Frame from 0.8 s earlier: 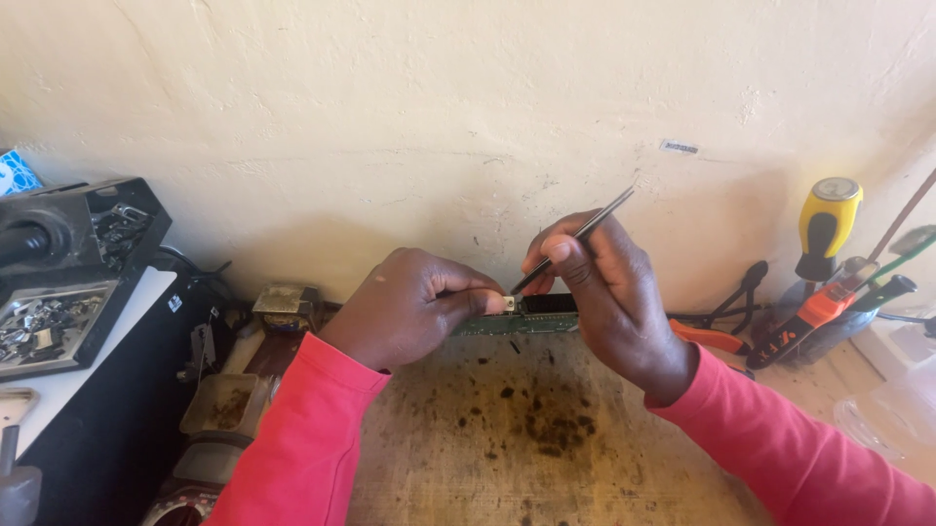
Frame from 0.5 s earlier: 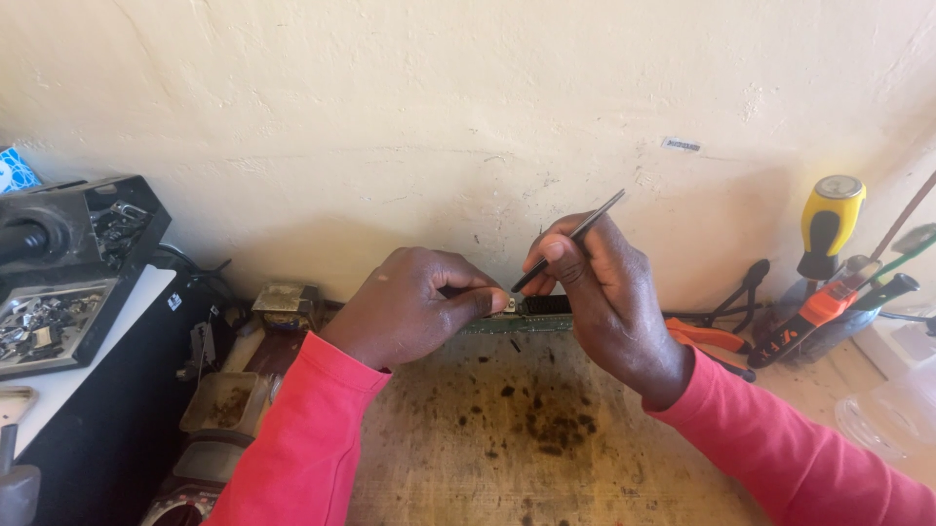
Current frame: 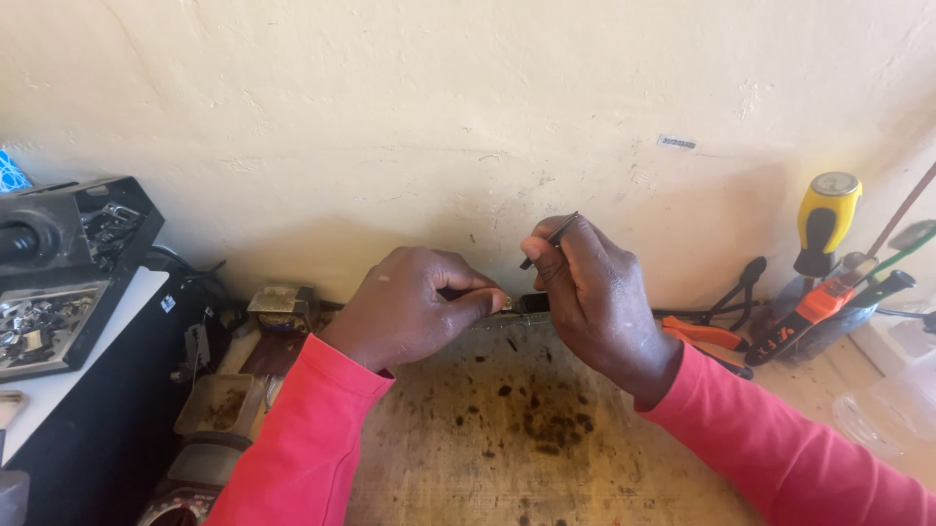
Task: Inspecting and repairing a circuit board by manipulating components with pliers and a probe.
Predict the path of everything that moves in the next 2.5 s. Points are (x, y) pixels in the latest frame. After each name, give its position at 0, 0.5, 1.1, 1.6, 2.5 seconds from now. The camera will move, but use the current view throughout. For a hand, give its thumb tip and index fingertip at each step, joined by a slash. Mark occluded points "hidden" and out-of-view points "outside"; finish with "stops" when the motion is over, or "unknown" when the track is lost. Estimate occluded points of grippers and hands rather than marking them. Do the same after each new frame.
green circuit board: (515, 314) (516, 316) (501, 338) (493, 341) (479, 358)
thin black metal probe (tweezers): (553, 240) (531, 238) (534, 258) (532, 262) (532, 280)
left hand: (499, 300)/(504, 297) (504, 314)/(508, 306) (498, 348)/(509, 333) (493, 352)/(506, 333) (498, 378)/(509, 351)
right hand: (528, 240)/(530, 251) (519, 232)/(526, 246) (522, 250)/(529, 266) (523, 256)/(527, 269) (521, 278)/(528, 289)

